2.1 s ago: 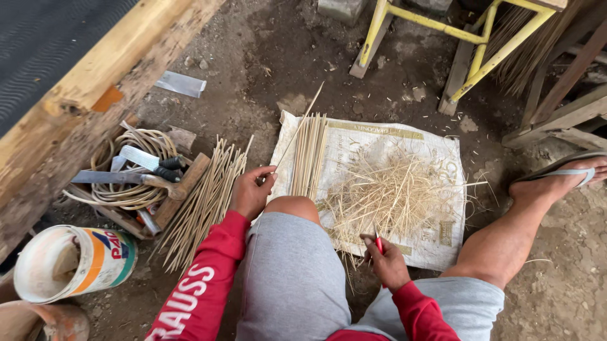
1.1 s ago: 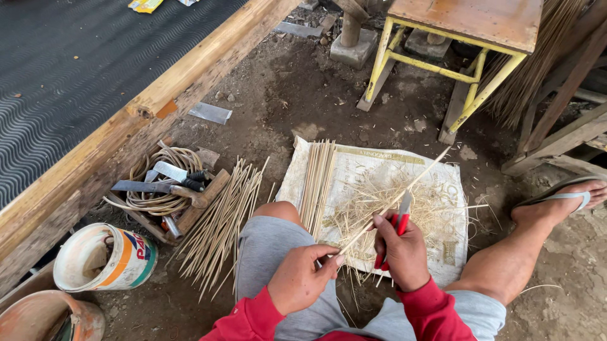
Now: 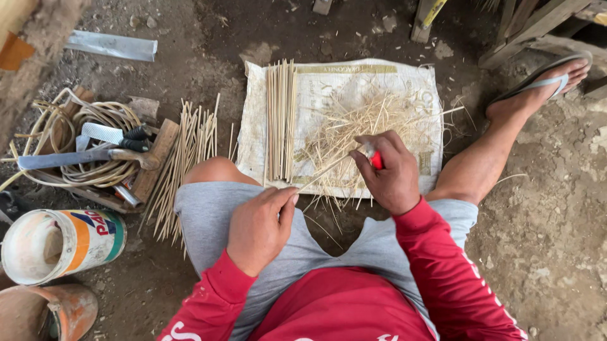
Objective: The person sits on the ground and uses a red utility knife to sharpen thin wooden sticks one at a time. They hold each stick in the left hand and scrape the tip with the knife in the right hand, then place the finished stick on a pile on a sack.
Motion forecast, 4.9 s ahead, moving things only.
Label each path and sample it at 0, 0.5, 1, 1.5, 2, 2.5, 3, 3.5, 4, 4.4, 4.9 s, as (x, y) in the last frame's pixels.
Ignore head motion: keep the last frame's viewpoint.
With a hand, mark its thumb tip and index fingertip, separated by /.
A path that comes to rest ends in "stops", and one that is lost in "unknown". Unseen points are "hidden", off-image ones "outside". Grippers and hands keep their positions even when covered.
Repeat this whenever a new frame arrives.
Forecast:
red utility knife: (374, 157) (389, 149) (366, 162) (341, 179) (370, 146) (337, 188) (375, 147) (340, 185) (364, 146) (372, 142) (363, 145)
thin wooden stick: (327, 169) (364, 122) (337, 162) (325, 180) (318, 207) (316, 199) (321, 210) (316, 200) (316, 208) (311, 204) (315, 207)
left hand: (294, 199)/(294, 190) (307, 164)/(298, 135) (329, 186)/(335, 181) (318, 199)/(324, 194) (315, 215)/(322, 214) (317, 207)/(323, 200) (317, 219)/(324, 217) (315, 210)/(317, 201) (315, 218)/(320, 210) (311, 212)/(315, 205) (314, 216)/(317, 209)
right hand: (353, 153)/(360, 140) (363, 145)/(361, 149) (353, 158)/(348, 152) (337, 183)/(337, 170) (368, 140)/(367, 139) (336, 192)/(334, 175) (377, 147)/(372, 145) (339, 192)/(339, 174) (364, 147)/(364, 145) (373, 142)/(370, 142) (363, 146)/(362, 143)

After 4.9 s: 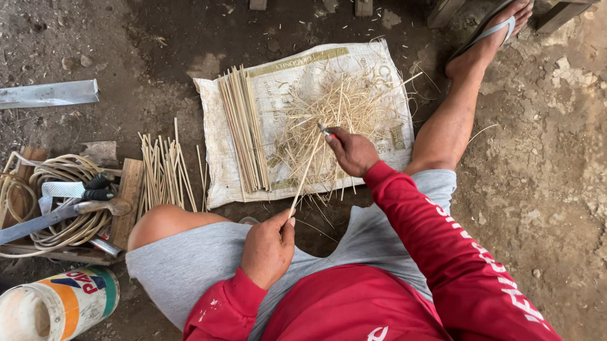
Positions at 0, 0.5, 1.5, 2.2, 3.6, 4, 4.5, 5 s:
red utility knife: (329, 134) (346, 123) (328, 151) (314, 163) (349, 114) (357, 110) stops
thin wooden stick: (291, 210) (291, 204) (306, 156) (298, 172) (305, 188) (314, 175) (314, 174) (312, 195)
left hand: (292, 220)/(294, 211) (292, 212)/(295, 204) (292, 206)/(301, 197) (288, 211)/(298, 206) (283, 249)/(289, 239) (292, 240)/(299, 230) (296, 225)/(305, 219) (302, 231)/(305, 229)
right hand: (328, 135)/(329, 131) (342, 129)/(341, 110) (327, 152)/(319, 147) (311, 167)/(316, 162) (333, 110)/(327, 117) (344, 97)/(334, 101) (345, 100)/(336, 103) (345, 104)/(336, 106)

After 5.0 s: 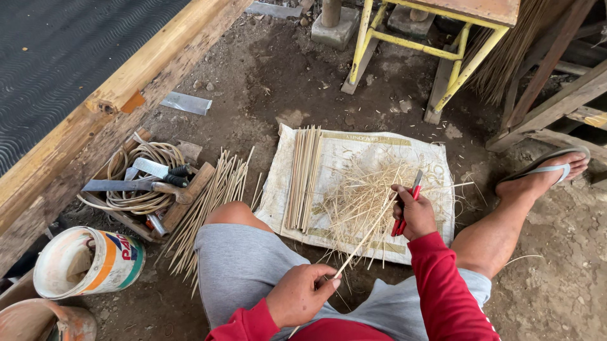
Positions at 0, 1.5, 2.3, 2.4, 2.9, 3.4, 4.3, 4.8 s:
red utility knife: (412, 196) (388, 219) (360, 229) (352, 237) (355, 225) (363, 203) (341, 252) (363, 212)
thin wooden stick: (351, 256) (368, 205) (334, 227) (335, 229) (334, 237) (325, 249) (325, 253) (325, 260)
left hand: (338, 283)/(339, 282) (356, 241)/(352, 246) (336, 238)/(341, 234) (335, 239)/(340, 231) (333, 247)/(339, 240) (324, 257)/(329, 254) (327, 258)/(328, 250) (326, 265)/(330, 258)
right hand: (402, 189)/(392, 189) (367, 212)/(364, 212) (361, 236)/(361, 223) (353, 244)/(353, 229) (354, 229)/(356, 218) (361, 206)/(364, 202) (341, 259)/(341, 241) (364, 213)/(364, 214)

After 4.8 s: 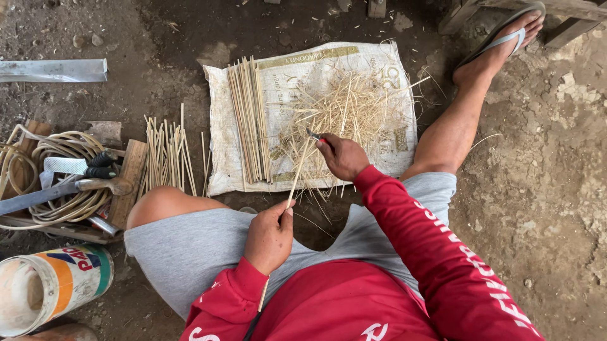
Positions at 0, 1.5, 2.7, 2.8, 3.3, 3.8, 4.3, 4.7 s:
red utility knife: (320, 139) (334, 138) (348, 133) (347, 132) (328, 157) (334, 144) (315, 169) (314, 172)
thin wooden stick: (288, 204) (290, 210) (296, 218) (294, 219) (277, 248) (268, 251) (262, 267) (266, 265)
left hand: (290, 208)/(293, 200) (289, 216)/(300, 204) (294, 221)/(308, 210) (293, 222)/(307, 212) (287, 207)/(283, 185) (300, 176)/(307, 168) (302, 176)/(304, 159) (306, 175)/(310, 163)
right hand: (320, 141)/(322, 140) (333, 132)/(325, 136) (335, 122)/(325, 126) (334, 118)/(326, 124) (313, 152)/(309, 160) (334, 147)/(334, 145) (311, 175)/(308, 147) (309, 177)/(306, 146)

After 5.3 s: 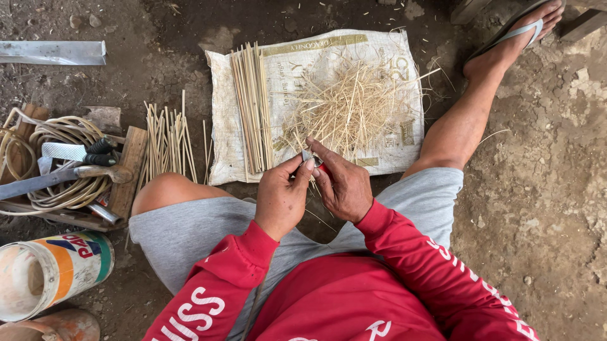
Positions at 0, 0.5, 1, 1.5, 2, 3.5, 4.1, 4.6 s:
red utility knife: (318, 165) (315, 161) (324, 161) (319, 168) (321, 168) hidden (350, 168) (355, 190)
thin wooden stick: (263, 277) (257, 288) (270, 260) (266, 270) (253, 292) (244, 248) hidden hidden
left hand: (313, 162)/(315, 161) (313, 160)/(313, 154) (304, 164)/(307, 149) (311, 166)/(317, 173) (314, 165)/(316, 170) (279, 151)/(294, 143) (143, 128)/(108, 120) (251, 152)/(245, 149)
right hand: (314, 169)/(312, 139) (313, 168)/(310, 142) (323, 167)/(319, 136) (315, 175)/(309, 141) (316, 176)/(312, 150) (344, 149)/(343, 137) (342, 167)/(339, 164) (344, 190)/(342, 186)

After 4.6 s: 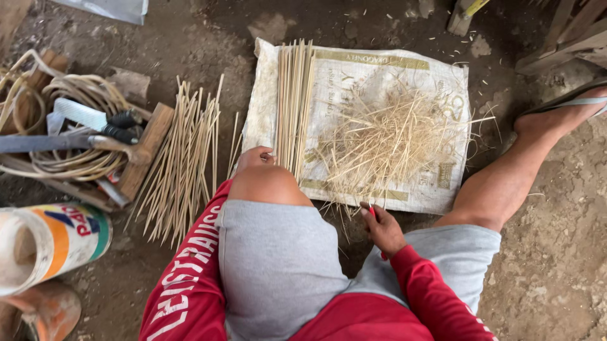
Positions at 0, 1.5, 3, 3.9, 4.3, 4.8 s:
red utility knife: (373, 214) (363, 212) (360, 211) (386, 178) (354, 199) (334, 203)
thin wooden stick: hidden hidden (305, 85) (408, 23) (373, 122) (343, 147)
left hand: (275, 151)/(269, 145) (260, 146)/(248, 134) (283, 126)/(283, 111) (311, 132)/(310, 113) (330, 197)/(336, 201) (321, 209)/(326, 208)
right hand: (363, 212)/(359, 206) (352, 211)/(352, 205) (350, 210)/(356, 206) (379, 179)/(375, 156) (354, 208)/(354, 189) (335, 208)/(335, 192)

